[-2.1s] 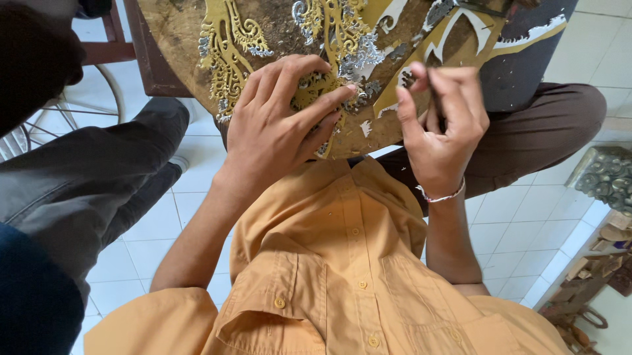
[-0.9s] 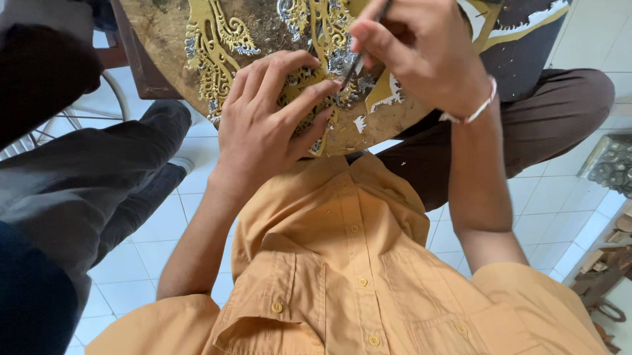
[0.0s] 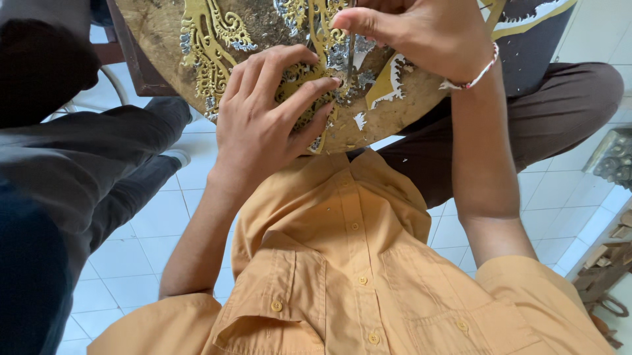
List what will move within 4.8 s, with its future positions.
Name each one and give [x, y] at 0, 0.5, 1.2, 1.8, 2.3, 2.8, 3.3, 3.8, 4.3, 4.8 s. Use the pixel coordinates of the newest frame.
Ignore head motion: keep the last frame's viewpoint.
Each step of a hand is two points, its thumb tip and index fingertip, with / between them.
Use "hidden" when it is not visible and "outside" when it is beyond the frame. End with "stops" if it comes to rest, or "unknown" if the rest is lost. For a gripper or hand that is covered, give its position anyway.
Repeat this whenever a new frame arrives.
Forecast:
gold filigree cut-out ornament: [296, 77] [297, 76] [294, 79] [296, 74] [296, 75] [297, 75] [296, 75] [293, 81] [293, 81] [317, 114]
thin metal chisel: [352, 47] [348, 55] [341, 45] [370, 89] [355, 105] [349, 109] [380, 105] [461, 63] [462, 72] [383, 92]
left hand: [328, 94]/[331, 80] [331, 93]/[331, 79] [326, 95]/[330, 81] [327, 90]/[330, 77] [326, 91]/[331, 77] [323, 94]/[331, 78] [330, 90]/[331, 78] [324, 82]/[317, 69] [326, 89]/[328, 68] [328, 101]/[321, 82]
right hand: [334, 17]/[368, 35] [322, 31]/[365, 40] [322, 40]/[357, 40] [355, 97]/[364, 85] [366, 97]/[359, 88] [364, 99]/[357, 90] [380, 99]/[377, 90] [447, 81]/[426, 101] [442, 84]/[416, 85] [390, 171]/[387, 109]

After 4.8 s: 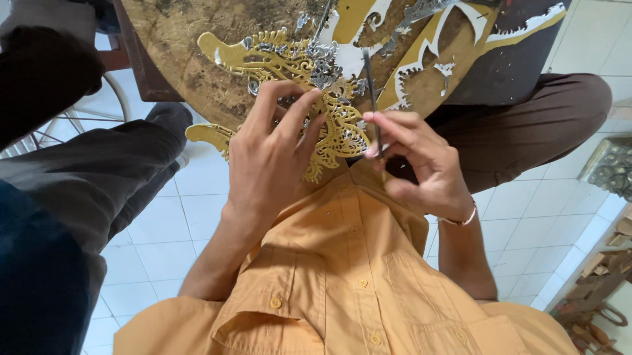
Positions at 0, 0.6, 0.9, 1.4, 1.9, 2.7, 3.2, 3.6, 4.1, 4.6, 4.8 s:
gold filigree cut-out ornament: [311, 123] [308, 138] [307, 134] stops
thin metal chisel: [373, 104] [351, 113] [348, 110] [347, 110] [347, 110] [345, 108] [346, 108] [345, 106] [347, 100] [345, 103] [345, 106]
left hand: [321, 112]/[315, 94] [324, 104]/[296, 66] [324, 103]/[295, 75] [325, 102]/[294, 75] [325, 101]/[294, 74] [326, 102]/[294, 78] [327, 103]/[294, 78] [326, 100]/[302, 74] [326, 101]/[305, 73] [318, 94]/[305, 74] [320, 97]/[307, 69]
right hand: [380, 178]/[377, 119] [367, 126]/[355, 110] [361, 122]/[354, 109] [363, 122]/[353, 110] [361, 122]/[353, 109] [361, 121]/[351, 109] [362, 122]/[353, 108] [355, 118]/[352, 106] [357, 113]/[356, 101] [357, 118]/[356, 108] [357, 119]/[354, 110]

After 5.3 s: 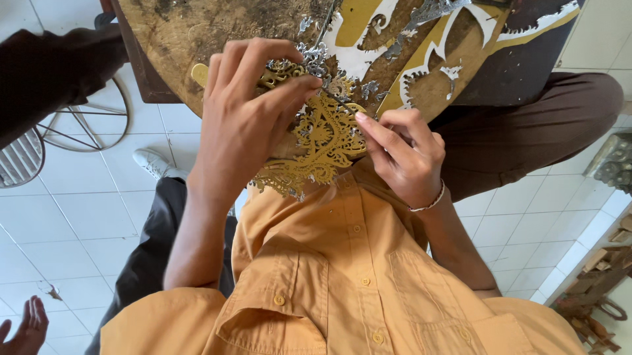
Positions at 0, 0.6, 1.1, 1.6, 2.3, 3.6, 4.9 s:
left hand: [321, 90]/[314, 79] [307, 75]/[301, 82] [304, 83]/[309, 80] [299, 90]/[300, 89] [325, 89]/[318, 81] [321, 105]/[301, 71] [320, 103]/[304, 77]
right hand: [362, 123]/[360, 115] [370, 123]/[363, 118] [372, 119]/[363, 115] [372, 121]/[364, 115] [369, 123]/[367, 116] [375, 119]/[373, 110] [367, 125]/[362, 116]

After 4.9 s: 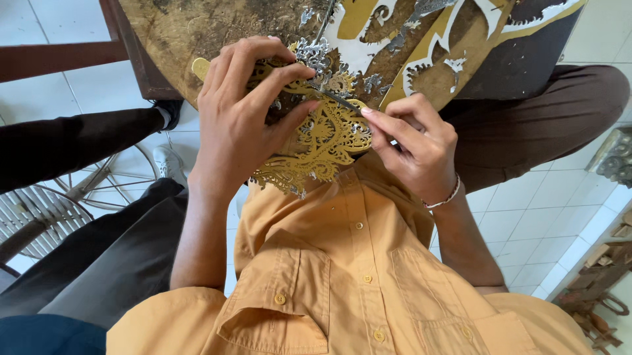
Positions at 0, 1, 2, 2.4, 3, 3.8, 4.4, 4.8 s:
right hand: [370, 119]/[365, 110] [367, 120]/[367, 109] [374, 112]/[370, 102] [363, 116]/[361, 108] [363, 115]/[363, 106] [361, 116]/[362, 110] [357, 114]/[359, 107] [357, 111]/[358, 103]

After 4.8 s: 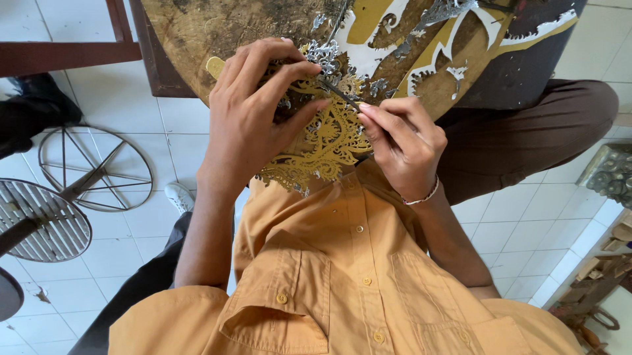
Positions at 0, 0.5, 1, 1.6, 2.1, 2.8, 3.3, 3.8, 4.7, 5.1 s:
thin metal chisel: [355, 106] [355, 108] [355, 107] [355, 107] [330, 86] [351, 55] [378, 101] [357, 100] [353, 104] [349, 102]
left hand: [331, 96]/[313, 68] [320, 81]/[314, 80] [315, 73]/[313, 80] [314, 77]/[310, 75] [312, 90]/[309, 82] [312, 86]/[307, 84] [314, 88]/[311, 81] [314, 83]/[306, 83] stops
right hand: [363, 114]/[363, 106] [362, 117]/[364, 109] [361, 116]/[364, 108] [364, 117]/[365, 109] [317, 86]/[317, 70] [351, 66]/[347, 60] [372, 99]/[371, 85] [367, 110]/[358, 99] [364, 115]/[355, 102] [361, 115]/[354, 100]

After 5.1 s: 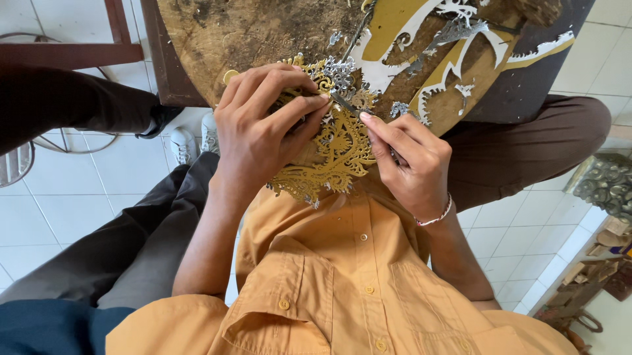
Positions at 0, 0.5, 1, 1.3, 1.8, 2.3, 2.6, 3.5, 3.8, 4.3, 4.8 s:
thin metal chisel: [359, 115] [359, 118] [378, 136] [360, 98] [354, 91] [358, 69] [360, 69] [371, 69] [354, 72] [353, 70] [376, 58]
left hand: [330, 97]/[320, 101] [329, 100]/[324, 100] [330, 101]/[322, 101] [329, 101]/[325, 85] [331, 97]/[323, 90] [333, 96]/[321, 90] [326, 100]/[333, 93] [331, 98]/[329, 87] stops
right hand: [371, 128]/[365, 114] [369, 131]/[364, 116] [371, 140]/[370, 124] [345, 96]/[352, 86] [341, 85]/[349, 82] [351, 83]/[357, 90] [354, 83]/[356, 90] [359, 86]/[363, 88] [345, 79]/[351, 82] [351, 85]/[358, 86] [368, 83]/[370, 88]

